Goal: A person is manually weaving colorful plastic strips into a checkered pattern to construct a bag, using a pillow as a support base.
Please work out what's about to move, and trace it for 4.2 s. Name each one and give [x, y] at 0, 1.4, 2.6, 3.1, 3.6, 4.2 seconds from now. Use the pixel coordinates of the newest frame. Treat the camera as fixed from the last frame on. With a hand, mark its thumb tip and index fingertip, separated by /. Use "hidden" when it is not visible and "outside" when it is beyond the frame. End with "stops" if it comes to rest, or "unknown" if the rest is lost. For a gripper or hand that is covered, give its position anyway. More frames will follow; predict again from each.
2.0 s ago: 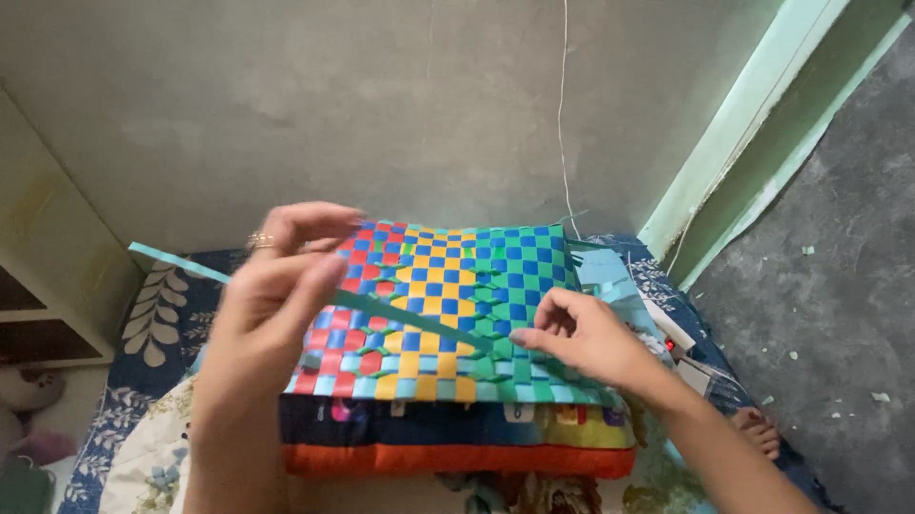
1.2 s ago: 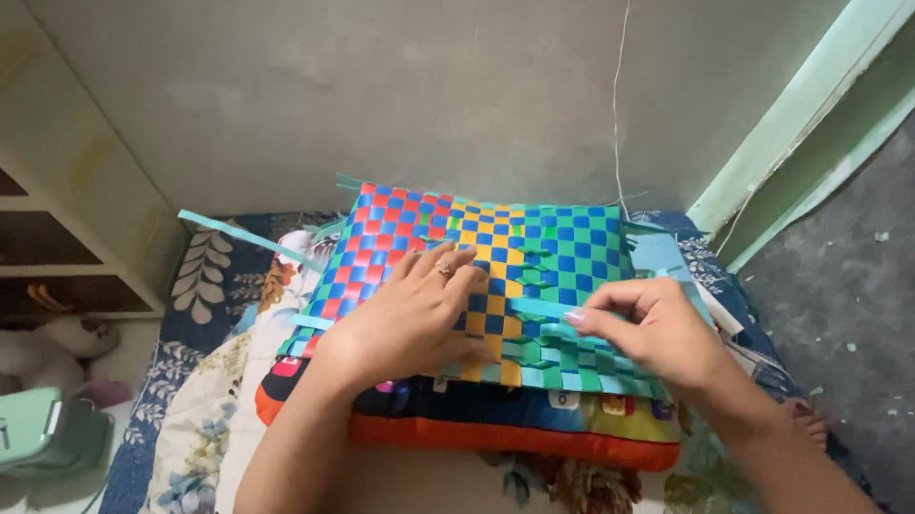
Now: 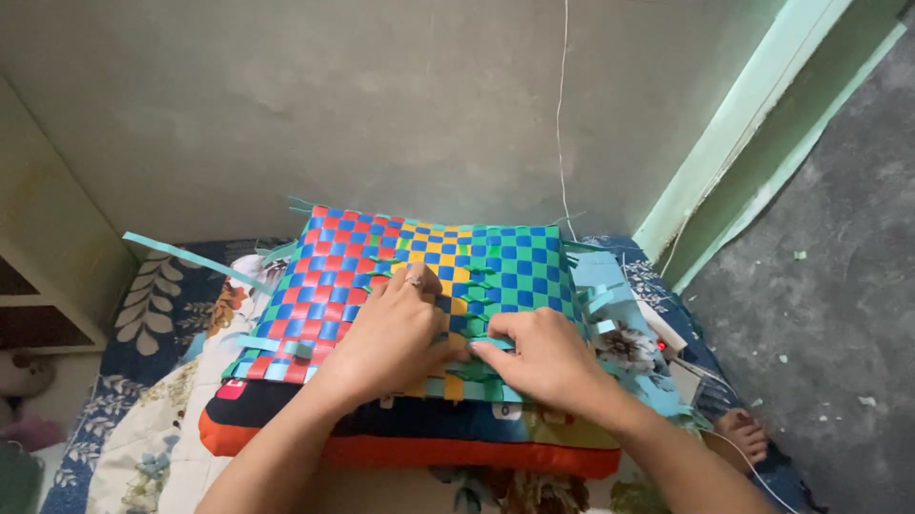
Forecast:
teal plastic strip: [486, 344] [365, 327] [454, 350] [410, 338] [332, 287] [294, 284]
left hand: [461, 359]/[439, 329] [306, 290]/[332, 304] [423, 373]/[404, 313] [376, 325]/[355, 323] [274, 232]/[239, 266] [142, 184]/[170, 219]
right hand: [485, 349]/[504, 356] [484, 383]/[454, 316] [455, 347]/[482, 369] [436, 371]/[462, 278] [440, 385]/[425, 346] [441, 390]/[432, 347]

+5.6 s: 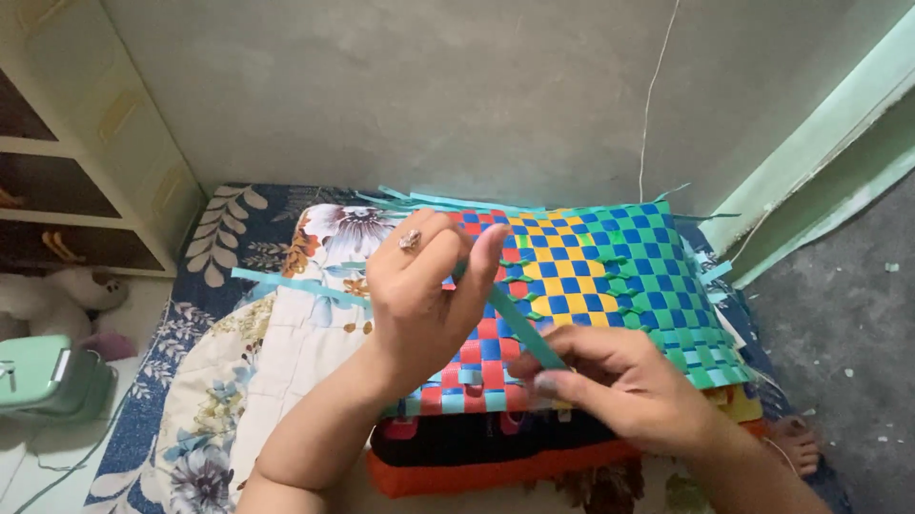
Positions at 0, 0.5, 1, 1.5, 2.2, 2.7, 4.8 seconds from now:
teal plastic strip: [518, 323] [619, 336] [592, 338] [590, 339] [591, 347] [572, 381] [579, 368]
left hand: [499, 226]/[462, 277] [509, 389]/[510, 334] [510, 394]/[517, 324] [511, 395]/[520, 321] [521, 404]/[520, 330] [507, 393]/[513, 346] unknown
right hand: [555, 390]/[532, 367] [645, 319]/[654, 346] [607, 321]/[620, 359] [600, 320]/[619, 353] [591, 327]/[612, 349] [559, 346]/[584, 371] [571, 337]/[590, 368]

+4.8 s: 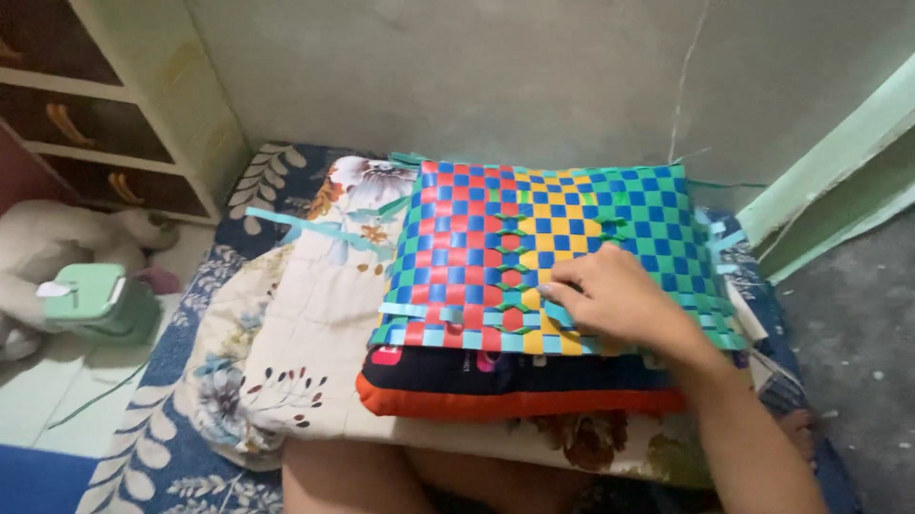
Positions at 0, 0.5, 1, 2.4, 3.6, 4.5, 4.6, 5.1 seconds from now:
teal plastic strip: [559, 313] [549, 310] [558, 298] [547, 327] [535, 307] stops
colorful checkered woven bag: [555, 254] [555, 254] [555, 254] [533, 276] [548, 266] [551, 258] stops
right hand: [554, 283]/[570, 313] [541, 280]/[565, 309] [559, 272]/[572, 292] [549, 303]/[555, 317] [548, 290]/[559, 305] [546, 284]/[570, 310] [548, 282]/[572, 309] [560, 290]/[568, 302]

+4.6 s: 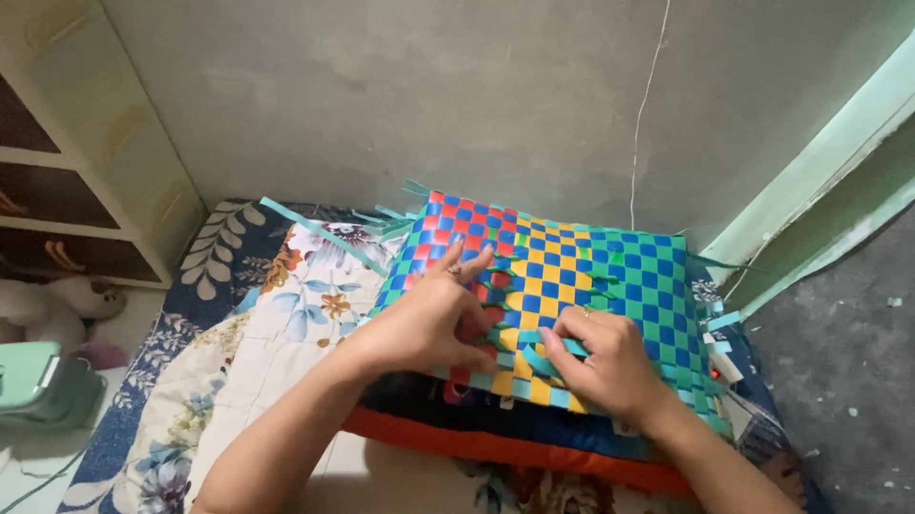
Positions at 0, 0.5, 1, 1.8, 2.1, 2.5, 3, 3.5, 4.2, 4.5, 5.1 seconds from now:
teal plastic strip: [536, 354] [535, 353] [536, 351] [528, 345] [529, 350] [529, 353] [526, 350] [521, 355] [422, 303] [471, 313] [436, 320]
left hand: [492, 378]/[485, 339] [481, 350]/[479, 332] [478, 331]/[493, 320] [505, 333]/[473, 333] [478, 326]/[467, 334] [471, 315]/[475, 335] [465, 308]/[482, 331] [488, 331]/[475, 333] [382, 239]/[376, 263] [426, 309]/[402, 321] [367, 298]/[352, 340]
right hand: [539, 326]/[566, 353] [551, 332]/[560, 345] [549, 331]/[555, 342] [536, 319]/[556, 344] [537, 320]/[556, 347] [537, 321]/[556, 347] [532, 316]/[549, 343] [531, 333]/[550, 354] [512, 330]/[539, 334] [592, 290]/[559, 320] [533, 327]/[546, 339]

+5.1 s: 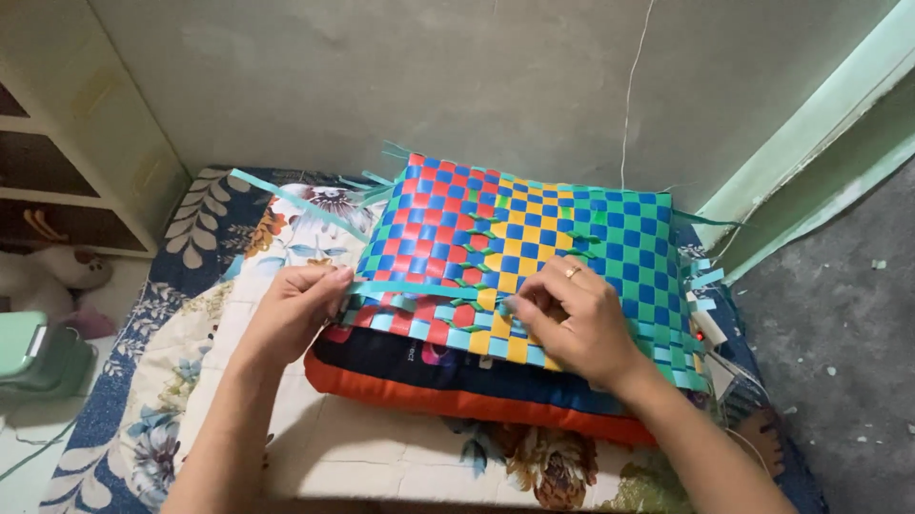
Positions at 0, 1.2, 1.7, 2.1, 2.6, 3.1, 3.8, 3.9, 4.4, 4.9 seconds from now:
teal plastic strip: [415, 290] [507, 296] [506, 304] [514, 301] [521, 298] [518, 304] [526, 300] [528, 302] [515, 300] [532, 296]
left hand: [346, 270]/[331, 312] [478, 327]/[466, 287] [484, 327]/[467, 288] [484, 328]/[465, 284] [473, 318]/[458, 276] [494, 321]/[477, 287] [493, 330]/[474, 285] [492, 325]/[473, 277] [481, 323]/[469, 287] [463, 318]/[451, 292]
right hand: [511, 293]/[524, 305] [522, 308]/[514, 299] [518, 316]/[527, 303] [512, 310]/[530, 294] [517, 311]/[548, 305] [529, 306]/[547, 302] [522, 305]/[535, 323] [535, 307]/[548, 330] [531, 298]/[541, 316] [557, 294]/[565, 318]

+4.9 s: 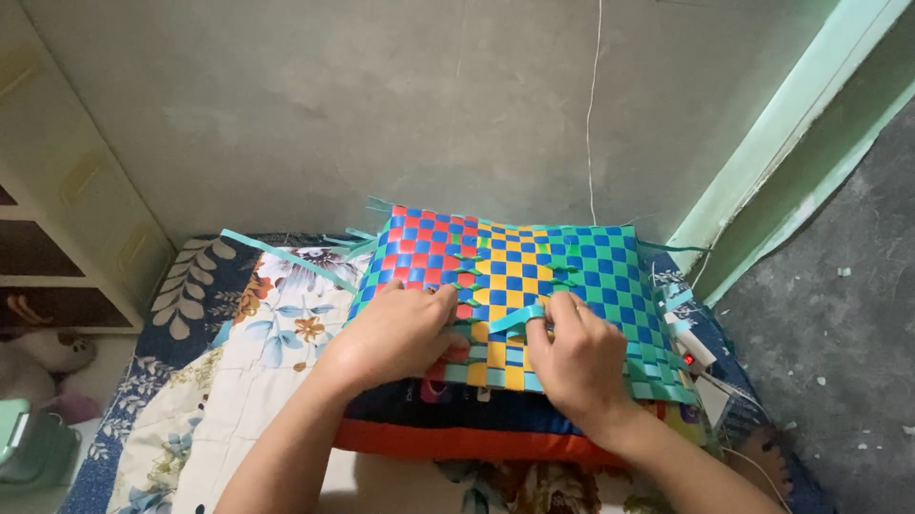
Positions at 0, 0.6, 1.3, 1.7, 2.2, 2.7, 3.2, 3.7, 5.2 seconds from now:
teal plastic strip: [518, 318] [421, 313] [423, 311] [496, 341] [487, 316] [525, 322] [510, 324] [465, 321] [454, 288]
dark pillow with orange edge: [503, 424] [503, 424] [523, 418] [513, 416] stops
left hand: [455, 345]/[442, 321] [365, 297]/[341, 316] [378, 317]/[373, 323] [470, 346]/[458, 344] [457, 315]/[418, 326] [440, 352]/[429, 316] [448, 357]/[437, 316] [449, 349]/[426, 325] [443, 272]/[428, 284]
right hand: [540, 315]/[550, 336] [491, 337]/[528, 340] [569, 389]/[554, 297] [523, 351]/[513, 352] [516, 324]/[503, 329] [548, 311]/[548, 324] [538, 313]/[533, 327] [472, 331]/[490, 340] [470, 309]/[465, 321]

